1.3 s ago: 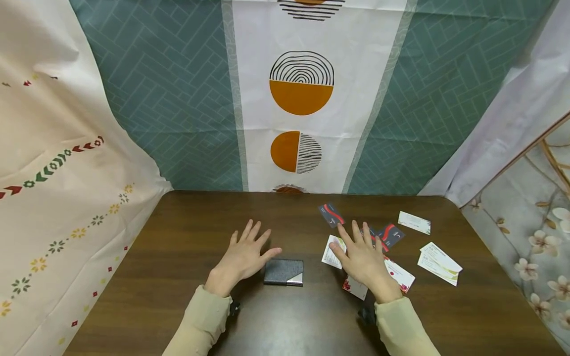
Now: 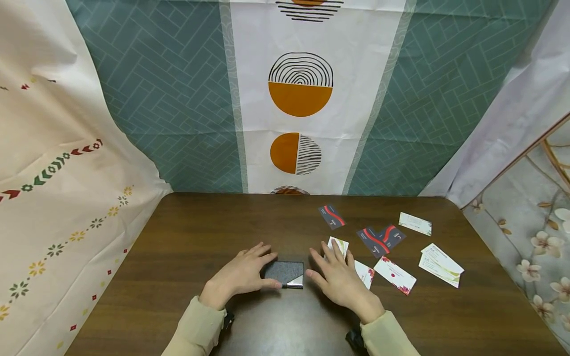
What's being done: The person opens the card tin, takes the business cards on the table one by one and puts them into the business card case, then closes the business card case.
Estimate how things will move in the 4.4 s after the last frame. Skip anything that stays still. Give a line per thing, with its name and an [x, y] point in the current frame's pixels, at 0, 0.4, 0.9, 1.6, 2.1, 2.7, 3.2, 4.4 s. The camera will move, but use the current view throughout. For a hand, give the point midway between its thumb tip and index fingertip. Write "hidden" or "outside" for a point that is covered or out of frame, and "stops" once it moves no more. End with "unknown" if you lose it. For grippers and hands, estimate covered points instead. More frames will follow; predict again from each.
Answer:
left hand: [276, 269] [273, 276] [271, 276] [270, 276] [270, 273] [269, 260] [269, 249] [268, 254]
right hand: [306, 262] [300, 271] [298, 275] [298, 275] [299, 275] [299, 273] stops

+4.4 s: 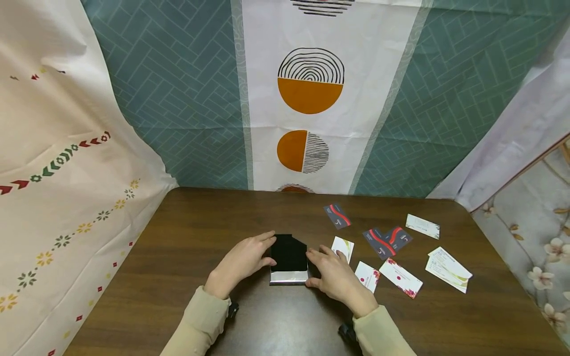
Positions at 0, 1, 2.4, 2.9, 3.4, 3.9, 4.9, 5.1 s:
right hand: [303, 269] [303, 270] [348, 246] [368, 242] [380, 245] [381, 250] [383, 241] [381, 237]

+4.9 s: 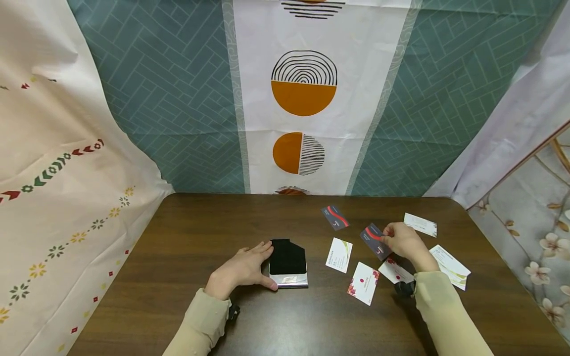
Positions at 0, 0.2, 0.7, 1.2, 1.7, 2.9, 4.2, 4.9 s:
dark business card with red stripe: [377, 241] [376, 240] [364, 232] [337, 227] [311, 238] [289, 257] [287, 273] [288, 273]
right hand: [381, 241] [379, 237] [366, 228] [341, 223] [315, 234] [289, 249] [286, 267] [285, 266]

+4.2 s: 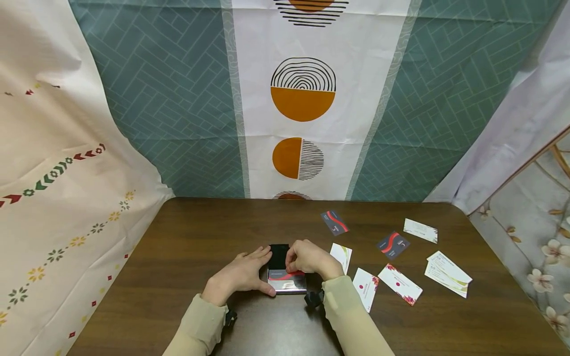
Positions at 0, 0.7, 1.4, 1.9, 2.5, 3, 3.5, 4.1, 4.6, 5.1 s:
white business card with red flowers: [400, 284] [400, 284] [400, 284] [400, 284] [400, 284] [400, 284] [401, 285] [400, 285] [398, 274] [369, 260]
right hand: [285, 272] [284, 271] [309, 248] [337, 239] [377, 261] [396, 278] [401, 288] [400, 286] [400, 275] [372, 261]

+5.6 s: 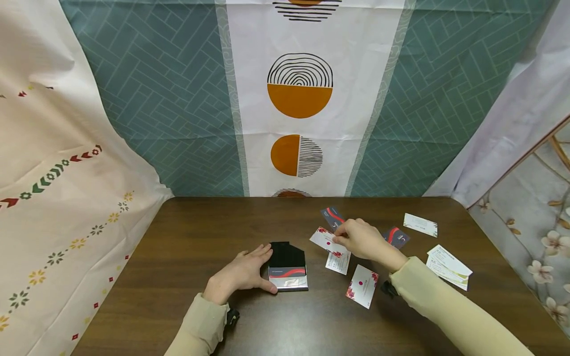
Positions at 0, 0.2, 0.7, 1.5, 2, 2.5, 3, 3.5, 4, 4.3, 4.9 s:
white business card with red flowers: [330, 242] [313, 241] [290, 247] [287, 269] [287, 273] [286, 275] [284, 276] [283, 276] [287, 275] stops
right hand: [331, 243] [315, 241] [292, 241] [287, 260] [287, 264] [287, 268] [287, 272] [285, 269] [325, 248] [351, 245] [379, 241]

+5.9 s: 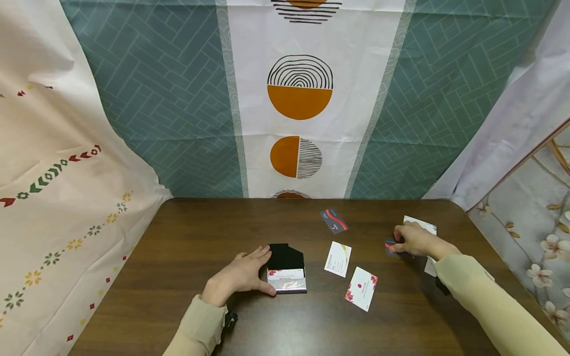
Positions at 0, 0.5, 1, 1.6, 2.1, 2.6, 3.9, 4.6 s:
dark business card with red stripe: [395, 246] [399, 248] [394, 248] [394, 251] [375, 239] [349, 230] [290, 256] [283, 265]
right hand: [391, 248] [399, 253] [396, 253] [395, 248] [377, 236] [354, 228] [288, 249] [279, 257]

